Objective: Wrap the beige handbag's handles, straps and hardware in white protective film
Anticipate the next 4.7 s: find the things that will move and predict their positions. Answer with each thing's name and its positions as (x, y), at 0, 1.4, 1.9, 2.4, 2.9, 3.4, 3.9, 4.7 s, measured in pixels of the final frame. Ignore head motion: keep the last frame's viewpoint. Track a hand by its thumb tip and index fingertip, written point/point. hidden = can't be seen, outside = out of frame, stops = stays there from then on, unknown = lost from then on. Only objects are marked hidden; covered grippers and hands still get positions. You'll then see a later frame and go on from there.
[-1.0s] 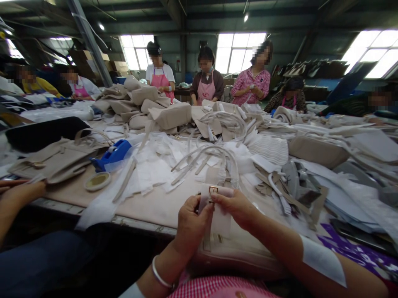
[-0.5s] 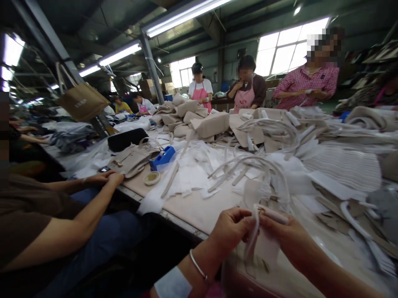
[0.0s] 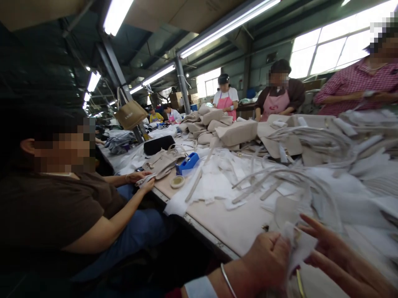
beige handbag: (320, 277) outside outside outside outside outside outside outside
small white foam wrap: (297, 247) (308, 246) (318, 248) (319, 250) (329, 258) (328, 261) (324, 255) (322, 268)
left hand: (298, 241)/(305, 257) (320, 252)/(313, 265) (335, 263)/(314, 259) (329, 262)/(314, 254) (321, 263)/(320, 250) (313, 262)/(318, 248) (324, 255)/(326, 268) (326, 260)/(316, 233)

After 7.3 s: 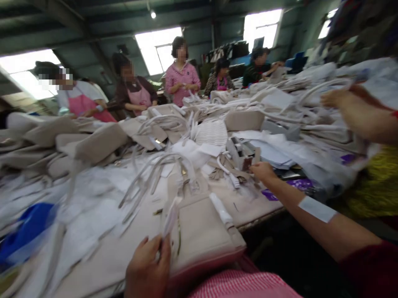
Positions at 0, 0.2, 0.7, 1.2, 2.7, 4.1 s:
beige handbag: (200, 233) (199, 238) (190, 271) (185, 280) (181, 267) hidden
small white foam wrap: (170, 219) (171, 218) (169, 227) (166, 229) (152, 230) hidden
left hand: (168, 242)/(170, 247) (163, 239)/(164, 253) (160, 255)/(166, 259) (157, 253)/(161, 249) (146, 252)/(155, 241) unknown
right hand: (250, 170)/(250, 173) (215, 192)/(215, 194) (163, 242)/(170, 257) (161, 250)/(164, 261) (151, 244)/(164, 243) (201, 148)/(202, 144)

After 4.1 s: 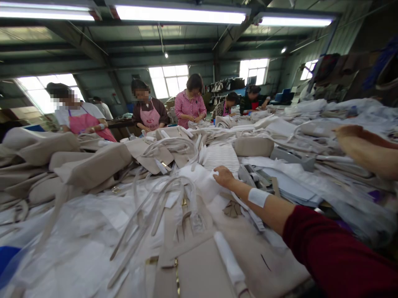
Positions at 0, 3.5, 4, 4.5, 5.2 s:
large white foam sheet: (205, 180) (205, 258) (203, 287) outside outside
right hand: (214, 175)/(215, 171) (164, 205)/(162, 202) (200, 216)/(185, 204) unknown

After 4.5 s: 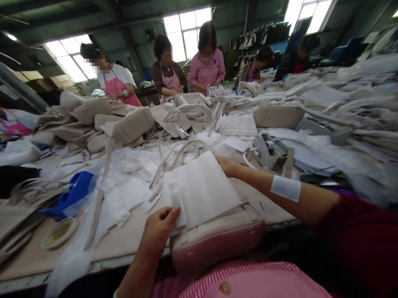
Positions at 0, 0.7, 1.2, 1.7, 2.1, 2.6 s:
beige handbag: (215, 219) (216, 220) (218, 221) (219, 228) (214, 225) (215, 224)
small white foam wrap: (177, 204) (182, 203) (194, 211) (191, 221) (185, 221) (184, 222)
large white foam sheet: (213, 191) (211, 212) stops
left hand: (180, 206)/(181, 215) (184, 208)/(183, 212) (195, 219)/(197, 221) (191, 233)/(192, 243) (178, 239)/(182, 248) (183, 206)/(187, 204)

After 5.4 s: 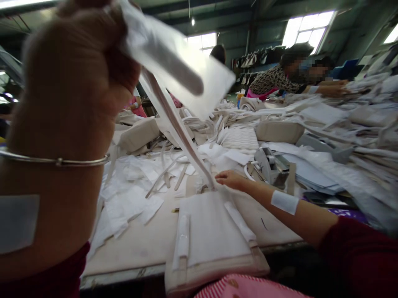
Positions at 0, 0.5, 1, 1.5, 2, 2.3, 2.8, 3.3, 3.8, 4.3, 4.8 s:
beige strap in translucent film sleeve: hidden (200, 158) (185, 158) (201, 175) (204, 179) (203, 185) (202, 181) (205, 189) (200, 183) (206, 191) (206, 190)
right hand: (215, 180)/(215, 182) (205, 182)/(205, 189) (211, 177)/(210, 189) (206, 192)/(213, 199) (214, 202)/(212, 206) (212, 207)/(216, 210) (220, 205)/(211, 199) (211, 205)/(220, 210) (211, 213)/(217, 219) (213, 210)/(221, 216) unknown

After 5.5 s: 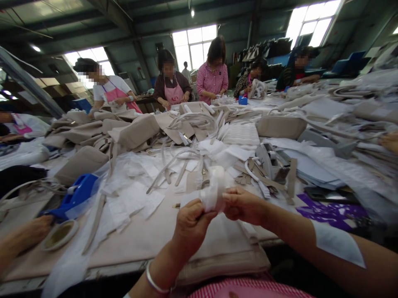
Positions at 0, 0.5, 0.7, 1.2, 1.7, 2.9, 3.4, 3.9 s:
beige handbag: (221, 240) (221, 240) (221, 240) (221, 240) (221, 240) (221, 240) (222, 232) (223, 225)
beige strap in translucent film sleeve: (213, 189) (209, 188) (211, 191) (211, 187) (216, 191) (212, 191) (213, 197) (214, 203)
left hand: (215, 212)/(216, 216) (216, 197)/(213, 208) (217, 206)/(218, 208) (220, 190)/(217, 200) (222, 201)/(216, 209) (218, 184)/(212, 193) unknown
right hand: (220, 201)/(226, 209) (215, 209)/(216, 212) (219, 192)/(225, 202) (216, 202)/(217, 207) (216, 190)/(222, 193) (215, 194)/(225, 199) unknown

